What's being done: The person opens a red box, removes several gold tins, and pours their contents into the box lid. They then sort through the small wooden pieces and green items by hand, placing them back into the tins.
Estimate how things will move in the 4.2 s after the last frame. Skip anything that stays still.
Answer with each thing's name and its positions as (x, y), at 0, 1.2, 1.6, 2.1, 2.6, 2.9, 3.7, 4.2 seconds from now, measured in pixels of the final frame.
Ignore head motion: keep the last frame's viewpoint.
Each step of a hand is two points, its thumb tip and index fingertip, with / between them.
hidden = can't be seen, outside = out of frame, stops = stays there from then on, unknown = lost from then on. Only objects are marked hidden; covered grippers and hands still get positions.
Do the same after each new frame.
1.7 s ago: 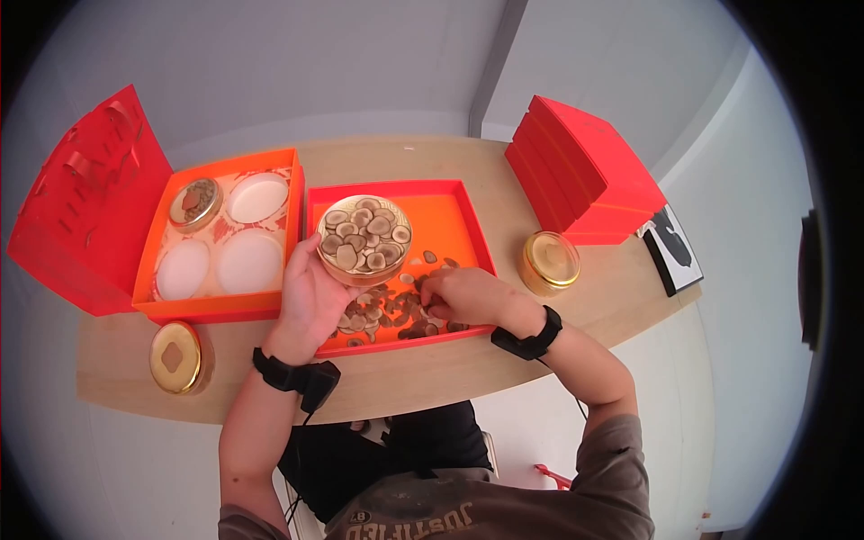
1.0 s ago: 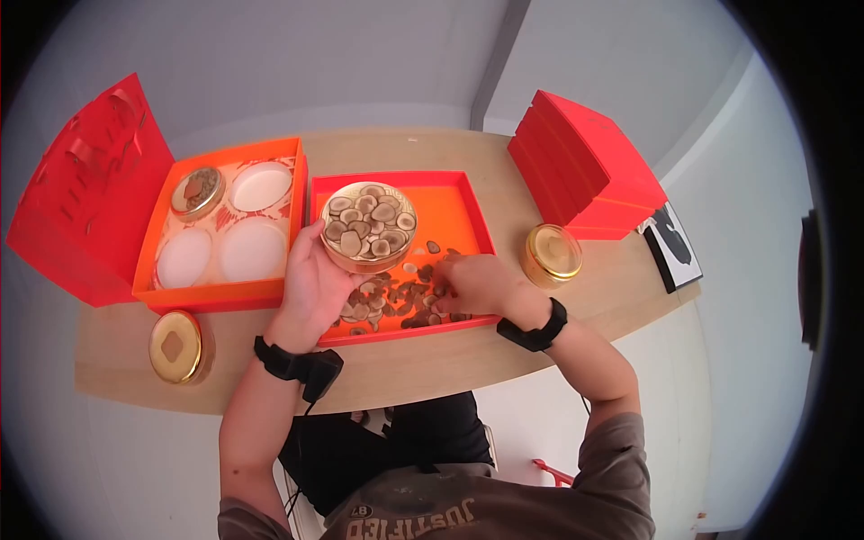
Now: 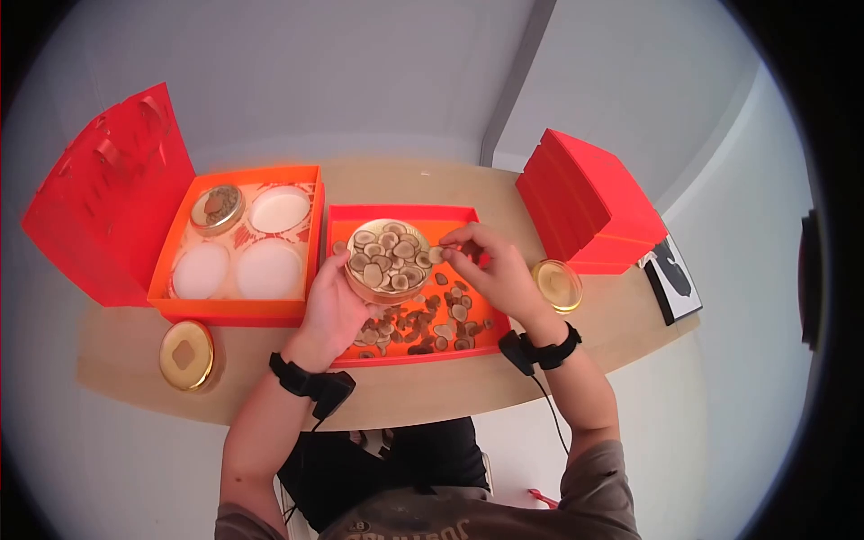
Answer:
clear gold-rimmed lid: (556, 283) (554, 283) (554, 283) (433, 248) (407, 253) (405, 254) (396, 263) (395, 258)
left hand: (344, 249)/(375, 241) (335, 250)/(364, 240) (341, 250)/(372, 241) (364, 251)/(398, 253) (361, 250)/(397, 250) (360, 249)/(398, 249) (366, 255)/(396, 251) (357, 250)/(381, 243)
right hand: (450, 256)/(445, 246) (541, 291)/(559, 256) (544, 296)/(564, 257) (438, 290)/(446, 226) (402, 291)/(412, 235) (398, 289)/(412, 234) (416, 255)/(409, 233) (420, 232)/(402, 241)

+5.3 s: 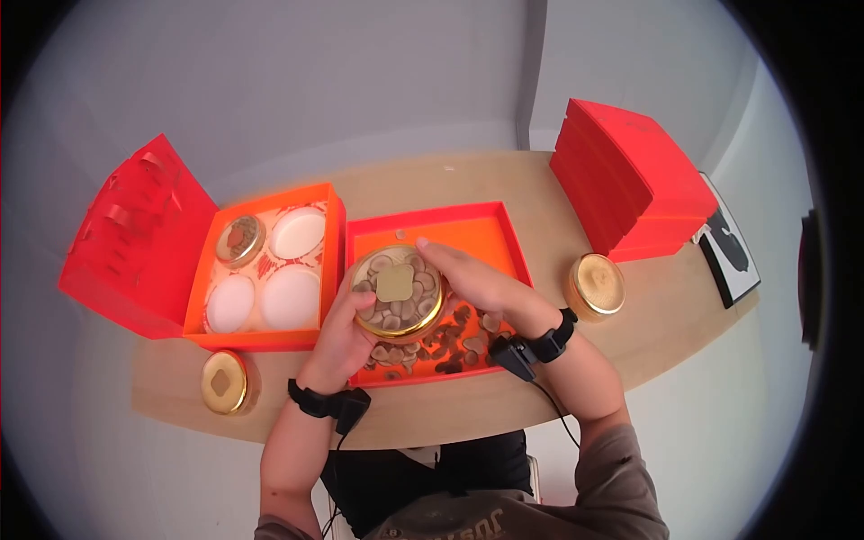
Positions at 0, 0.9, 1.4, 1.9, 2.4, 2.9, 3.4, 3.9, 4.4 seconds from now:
round gold tin: (398, 297) (388, 283) (387, 298) (390, 275) (387, 269) (376, 273) (368, 293) (376, 290) (381, 288)
clear gold-rimmed lid: (397, 289) (386, 274) (381, 288) (388, 267) (387, 263) (373, 266) (360, 281) (371, 280) (376, 280)
left hand: (366, 288)/(378, 257) (340, 270)/(371, 256) (338, 273)/(375, 260) (344, 272)/(374, 259) (349, 278)/(374, 261) (328, 261)/(362, 243) (315, 266)/(353, 255) (337, 287)/(336, 269) (390, 308)/(348, 231)
right hand: (417, 245)/(409, 263) (421, 237)/(408, 256) (420, 240)/(413, 268) (423, 235)/(402, 249) (413, 236)/(404, 254) (425, 228)/(401, 267) (420, 243)/(390, 281) (409, 250)/(387, 278) (406, 259)/(391, 284)

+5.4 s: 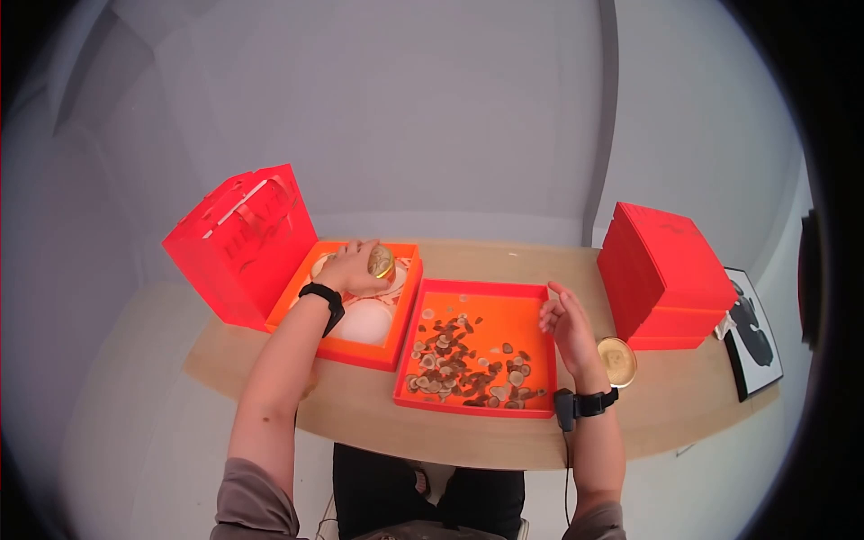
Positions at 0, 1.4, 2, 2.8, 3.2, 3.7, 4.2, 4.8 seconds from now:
round gold tin: (309, 379) (309, 379) (309, 379) (297, 369) (303, 373) (394, 371) (449, 371) (465, 375)
clear gold-rimmed lid: (286, 370) (286, 370) (286, 370) (291, 368) (294, 371) (389, 367) (444, 367) (338, 336)
left hand: (382, 287)/(373, 240) (388, 279)/(387, 264) (359, 293)/(359, 266) (309, 389)/(285, 350) (309, 392)/(287, 352) (394, 413)/(390, 336) (445, 413)/(451, 338) (325, 346)/(357, 307)
right hand: (561, 293)/(546, 285) (550, 317)/(538, 315) (548, 316)/(535, 314) (549, 318)/(537, 317) (551, 314)/(540, 313) (472, 354)/(445, 353) (485, 357)/(444, 351) (518, 358)/(466, 350)

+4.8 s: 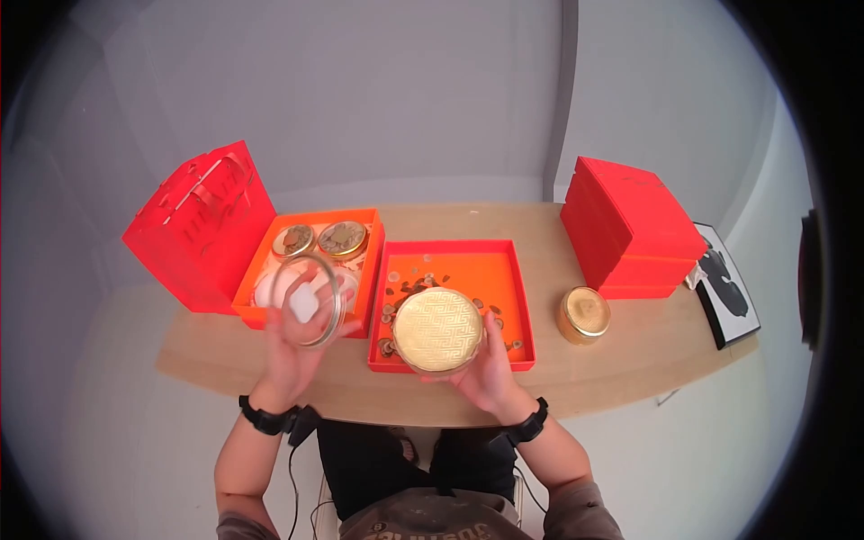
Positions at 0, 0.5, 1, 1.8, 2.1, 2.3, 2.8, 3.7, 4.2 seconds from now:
round gold tin: (439, 331) (460, 325) (467, 323) (504, 301) (516, 296) (522, 294) (515, 293) (440, 283) (412, 260)
clear gold-rimmed lid: (305, 301) (283, 364) stops
left hand: (293, 312)/(321, 271) (249, 348)/(282, 352) (257, 348)/(269, 352) (258, 363)/(261, 351) (252, 367)/(259, 350) (250, 368)/(255, 348) (246, 354)/(243, 328) (424, 278)/(436, 265) (387, 257)/(405, 247)
right hand: (490, 309)/(437, 305) (506, 305)/(458, 303) (512, 305)/(467, 303) (545, 288)/(508, 280) (558, 284)/(519, 275) (561, 283)/(525, 274) (558, 279)/(520, 272) (486, 263)/(460, 267) (489, 335)/(486, 325)

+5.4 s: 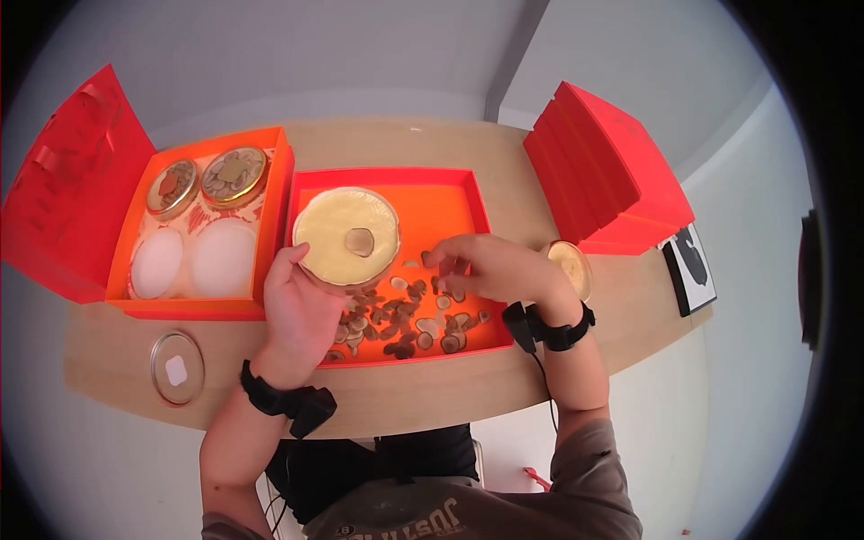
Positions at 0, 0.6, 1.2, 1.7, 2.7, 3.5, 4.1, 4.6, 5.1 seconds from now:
right hand: (445, 276)/(439, 266) (462, 328)/(457, 318) (474, 321)/(465, 309) (468, 319)/(462, 304) (458, 319)/(442, 307) (435, 329)/(435, 314) (445, 324)/(449, 308) (451, 308)/(448, 299) (441, 323)/(438, 309)

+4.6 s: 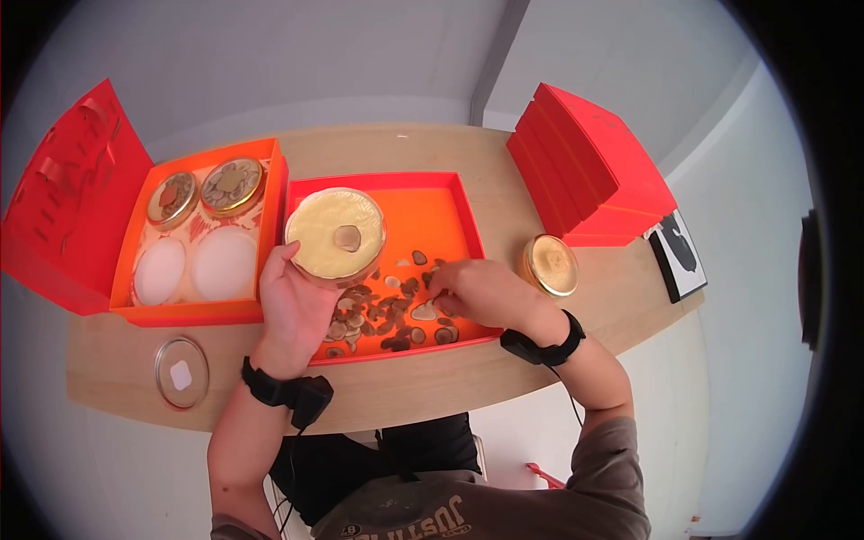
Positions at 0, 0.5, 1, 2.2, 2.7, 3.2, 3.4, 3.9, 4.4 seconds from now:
oblong brown slice: (424, 312) (422, 313) (426, 287) (339, 236) stops
right hand: (442, 301)/(439, 294) (433, 317)/(430, 304) (437, 293)/(433, 283) (454, 238)/(446, 214) (451, 283)/(441, 267) (455, 276)/(453, 270) (453, 276)/(451, 267) (453, 270)/(449, 264) (449, 294)/(442, 289)

